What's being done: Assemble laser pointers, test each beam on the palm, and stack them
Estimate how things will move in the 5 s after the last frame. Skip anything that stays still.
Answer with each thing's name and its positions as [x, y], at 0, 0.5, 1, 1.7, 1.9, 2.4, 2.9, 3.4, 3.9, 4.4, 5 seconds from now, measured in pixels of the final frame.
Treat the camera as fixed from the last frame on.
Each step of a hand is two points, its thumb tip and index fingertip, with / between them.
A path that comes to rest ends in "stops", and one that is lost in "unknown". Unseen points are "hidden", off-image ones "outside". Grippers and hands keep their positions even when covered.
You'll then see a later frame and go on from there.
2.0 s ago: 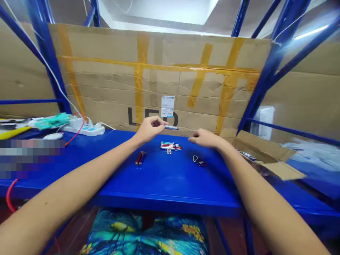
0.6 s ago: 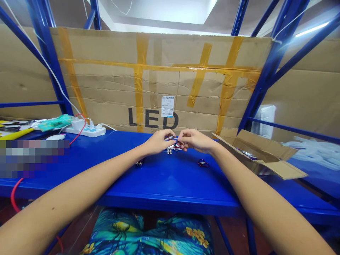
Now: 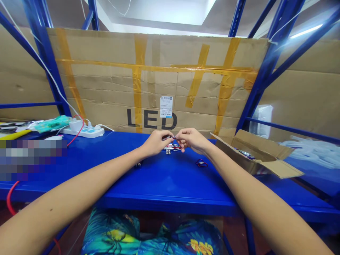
left hand: [173, 139]/[175, 140] [171, 141]/[174, 140] [173, 144]/[174, 131] [169, 140]/[170, 138] [170, 141]/[175, 137] [169, 138]/[170, 134] [171, 141]/[170, 139] [168, 130]/[169, 127] [157, 116]/[167, 126] [155, 115]/[167, 124] [153, 114]/[169, 124]
right hand: [176, 138]/[179, 139] [176, 140]/[178, 141] [176, 140]/[176, 143] [182, 136]/[179, 139] [182, 136]/[176, 138] [182, 136]/[178, 138] [174, 142]/[174, 144] [175, 142]/[175, 144] [173, 142]/[176, 146] [171, 142]/[175, 148] [171, 141]/[178, 148]

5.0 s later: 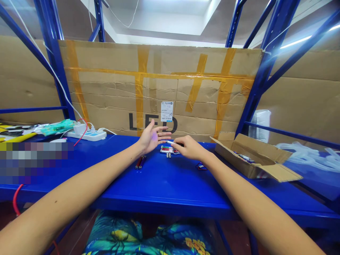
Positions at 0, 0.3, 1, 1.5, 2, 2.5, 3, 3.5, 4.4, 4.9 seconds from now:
left hand: [154, 118]/[169, 128] [154, 118]/[169, 128] [156, 120]/[169, 130] [158, 121]/[169, 132] [157, 121]/[169, 131] [157, 121]/[169, 132] [160, 122]/[170, 132] [169, 143]/[168, 143] [168, 140]/[167, 141] [165, 139]/[166, 139]
right hand: [171, 144]/[178, 152] [171, 145]/[177, 152] [171, 146]/[174, 151] [171, 145]/[171, 148] [172, 146]/[170, 146] [172, 146]/[168, 145] [171, 145]/[168, 145] [177, 146]/[174, 140] [179, 140]/[177, 139] [182, 139]/[181, 140]

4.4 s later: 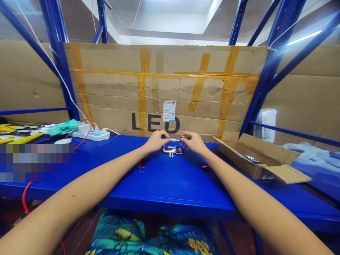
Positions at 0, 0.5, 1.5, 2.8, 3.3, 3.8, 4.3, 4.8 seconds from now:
silver laser pointer: [174, 140] [172, 139] [171, 145] [169, 146] [169, 146] hidden hidden hidden
silver keychain clip: [182, 139] [181, 140] [180, 147] hidden hidden hidden hidden hidden
blue laser pointer: [144, 163] [144, 163] [144, 163] [148, 163] [166, 151] [182, 141] [179, 144] [178, 146]
left hand: [170, 140]/[170, 141] [167, 139]/[169, 139] [166, 144]/[169, 144] [149, 156]/[151, 154] [154, 162]/[153, 155] [172, 158]/[170, 156] [171, 155]/[171, 156] [167, 156]/[166, 158]
right hand: [181, 140]/[180, 139] [185, 139]/[183, 140] [184, 148]/[179, 147] [154, 163]/[148, 164] [165, 169]/[164, 169] [183, 146]/[179, 140] [181, 148]/[178, 144] [180, 150]/[176, 146]

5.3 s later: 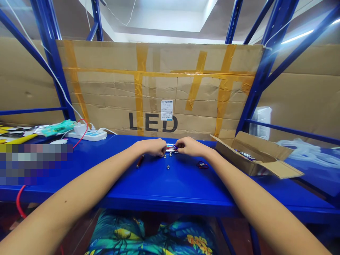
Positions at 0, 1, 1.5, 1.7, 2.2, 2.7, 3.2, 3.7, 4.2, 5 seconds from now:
small metal end cap: [168, 167] [168, 167] [168, 167] [168, 167] [168, 167] [168, 167] [168, 167] [168, 167] [168, 167] [169, 138]
silver button battery: [164, 154] [172, 141] hidden hidden hidden hidden hidden hidden hidden hidden
silver button battery: hidden [165, 156] [165, 156] [166, 155] [173, 143] hidden hidden hidden hidden hidden
silver button battery: hidden hidden hidden [166, 158] [166, 158] [168, 157] [167, 156] [173, 146] [175, 141] hidden
left hand: [161, 156]/[162, 157] [168, 145]/[170, 146] [163, 154]/[167, 157] [163, 156]/[165, 157] [171, 146]/[174, 146] [166, 158]/[167, 158] [163, 158]/[166, 158] [174, 149]/[173, 148] [173, 144]/[174, 143] [169, 143]/[170, 142]
right hand: [179, 151]/[176, 151] [180, 147]/[177, 146] [179, 151]/[175, 149] [179, 151]/[176, 151] [178, 151]/[176, 150] [181, 152]/[178, 151] [180, 153]/[179, 152] [179, 153]/[177, 152] [180, 146]/[179, 145] [178, 149]/[174, 148]

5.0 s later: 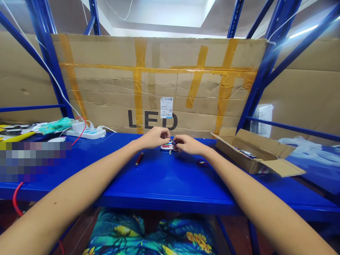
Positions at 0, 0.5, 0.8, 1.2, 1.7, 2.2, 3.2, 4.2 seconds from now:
blue laser pointer: [174, 143] [175, 136] [175, 137] [175, 137] [175, 138] [174, 138] [173, 134] [175, 140]
pink keychain clip: [202, 163] [202, 163] [202, 163] [202, 163] [202, 163] [202, 163] [202, 163] [180, 145]
left hand: [168, 141]/[169, 140] [173, 135]/[171, 137] [173, 137]/[171, 139] [173, 138]/[171, 139] [174, 139]/[172, 141] [174, 139]/[172, 140] [169, 128]/[168, 130] [178, 146]/[178, 144]
right hand: [178, 147]/[174, 146] [176, 139]/[173, 135] [176, 139]/[176, 139] [176, 140]/[176, 138] [174, 141]/[175, 141] [175, 139]/[175, 143] [194, 152]/[202, 155] [180, 149]/[180, 148]

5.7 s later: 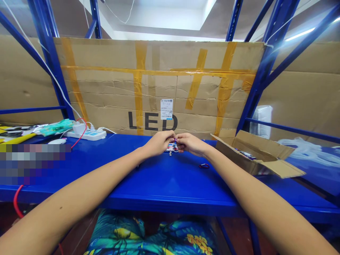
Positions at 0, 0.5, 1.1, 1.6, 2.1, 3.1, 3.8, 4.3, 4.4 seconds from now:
left hand: [173, 139]/[175, 141] [173, 140]/[176, 132] [172, 139]/[172, 138] [171, 136]/[172, 136] [155, 114]/[169, 125] [156, 116]/[171, 127] stops
right hand: [175, 142]/[176, 143] [177, 137]/[171, 137] [177, 138]/[172, 139] [177, 142]/[174, 142] [178, 137]/[181, 144] [177, 139]/[176, 145] stops

